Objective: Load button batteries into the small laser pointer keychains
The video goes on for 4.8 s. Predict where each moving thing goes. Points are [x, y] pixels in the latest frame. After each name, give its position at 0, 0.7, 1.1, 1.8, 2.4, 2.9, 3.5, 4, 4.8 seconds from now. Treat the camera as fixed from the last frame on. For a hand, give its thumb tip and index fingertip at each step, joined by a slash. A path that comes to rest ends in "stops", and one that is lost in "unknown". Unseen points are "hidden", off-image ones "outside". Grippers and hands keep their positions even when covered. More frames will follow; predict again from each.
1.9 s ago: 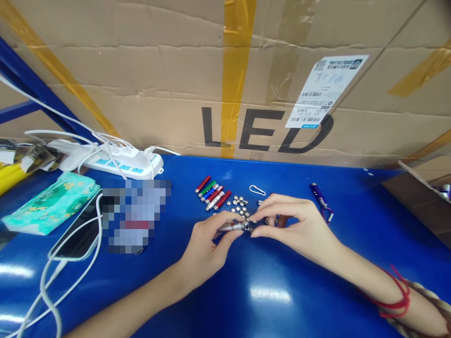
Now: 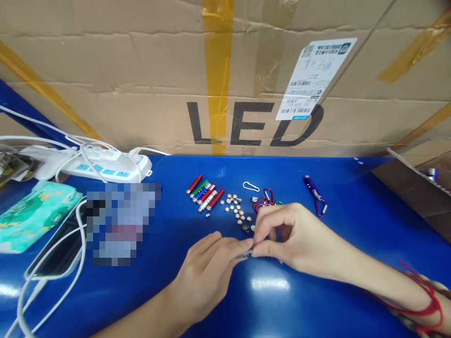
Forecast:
silver laser pointer: [245, 253] [240, 247] [233, 236] [237, 246] [238, 253] [242, 250] [239, 244] [240, 248] [237, 241]
left hand: [236, 250]/[251, 245] [234, 245]/[249, 238] [235, 239]/[244, 234] [242, 246]/[246, 252] [234, 245]/[238, 249] [240, 249]/[244, 242] [237, 243]/[244, 246] [239, 250]/[242, 250] [238, 242]/[244, 243]
right hand: [245, 253]/[255, 253] [238, 246]/[255, 249] [247, 220]/[253, 224] [244, 249]/[246, 245] [234, 261]/[248, 262] [241, 258]/[254, 260] [246, 245]/[244, 244] [244, 244]/[248, 249] [252, 241]/[248, 243]

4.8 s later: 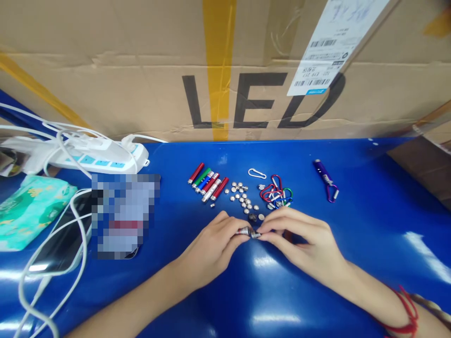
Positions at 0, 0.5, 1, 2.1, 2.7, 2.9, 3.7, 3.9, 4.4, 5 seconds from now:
silver laser pointer: [245, 232] [252, 247] [251, 244] [247, 241] [249, 248] [250, 248] [250, 243] [247, 240] [245, 244] [245, 245]
left hand: [246, 234]/[253, 234] [251, 247]/[253, 247] [250, 245]/[254, 238] [250, 241]/[252, 240] [253, 248]/[252, 248] [253, 249]/[251, 248] [253, 247]/[245, 251] [252, 243]/[251, 240] [250, 246]/[251, 243] [249, 248]/[245, 255]
right hand: [262, 232]/[259, 234] [251, 246]/[258, 249] [252, 241]/[258, 250] [261, 242]/[258, 242] [254, 243]/[257, 253] [254, 242]/[256, 252] [252, 238]/[263, 251] [249, 240]/[264, 249] [252, 242]/[260, 251] [242, 249]/[262, 257]

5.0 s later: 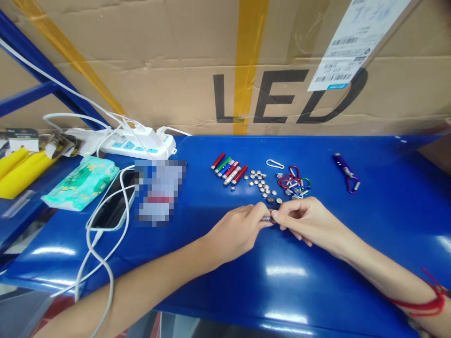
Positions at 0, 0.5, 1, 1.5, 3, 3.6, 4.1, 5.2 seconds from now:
left hand: [270, 220]/[265, 226] [265, 215]/[267, 214] [261, 211]/[270, 209] [266, 221]/[273, 221] [275, 216]/[280, 211] [267, 217]/[274, 214] [264, 210]/[274, 212] [266, 221]/[267, 228]
right hand: [264, 218]/[282, 230] [270, 211]/[278, 219] [277, 217]/[276, 211] [273, 219]/[276, 219] [277, 210]/[280, 215] [271, 219]/[275, 225] [272, 216]/[276, 215] [277, 219]/[279, 227]

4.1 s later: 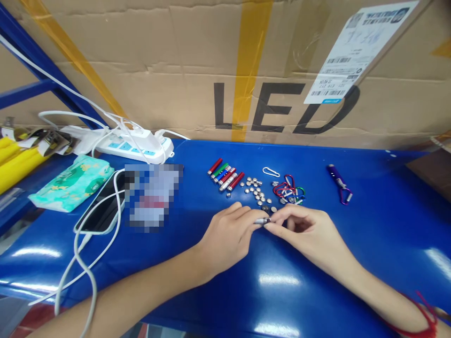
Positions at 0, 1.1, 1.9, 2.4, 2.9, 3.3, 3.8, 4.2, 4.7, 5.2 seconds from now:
silver laser pointer: [261, 221] [260, 231] [261, 229] [266, 231] [268, 237] [268, 243] [266, 239] [264, 231] [266, 230] [260, 230]
left hand: [258, 219]/[268, 221] [260, 230]/[260, 237] [261, 230]/[269, 229] [265, 232]/[274, 233] [267, 237]/[272, 242] [264, 238]/[268, 246] [263, 235]/[265, 243] [267, 233]/[270, 232] [267, 232]/[272, 235] [268, 231]/[273, 234]
right hand: [266, 225]/[270, 224] [270, 228]/[272, 237] [272, 230]/[275, 231] [288, 232]/[277, 228] [274, 230]/[275, 233] [269, 238]/[273, 242] [269, 235]/[275, 241] [271, 227]/[275, 233] [272, 227]/[271, 229] [283, 231]/[273, 232]

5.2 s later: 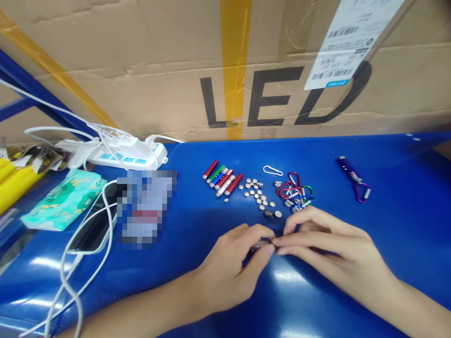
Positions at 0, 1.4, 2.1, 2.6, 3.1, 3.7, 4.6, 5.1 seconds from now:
silver laser pointer: [261, 244] [268, 245] [263, 243] [273, 251] [273, 254] [271, 251] [262, 238] [264, 238]
left hand: [271, 245]/[277, 247] [273, 248]/[279, 244] [270, 245]/[276, 255] [272, 252]/[286, 250] [274, 254]/[281, 256] [269, 252]/[281, 246] [265, 243]/[273, 227] [267, 243]/[274, 220]
right hand: [288, 245]/[277, 247] [273, 242]/[284, 251] [287, 245]/[278, 246] [298, 247]/[286, 253] [284, 249]/[284, 259] [275, 248]/[280, 254] [279, 241]/[272, 235] [278, 243]/[265, 230]

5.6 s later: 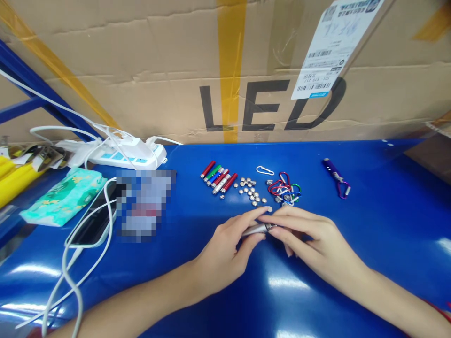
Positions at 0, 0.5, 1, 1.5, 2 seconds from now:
left hand: [262, 234]/[270, 209] [262, 236]/[267, 205] [261, 233]/[267, 209] [260, 231]/[263, 231] [263, 230]/[260, 235]

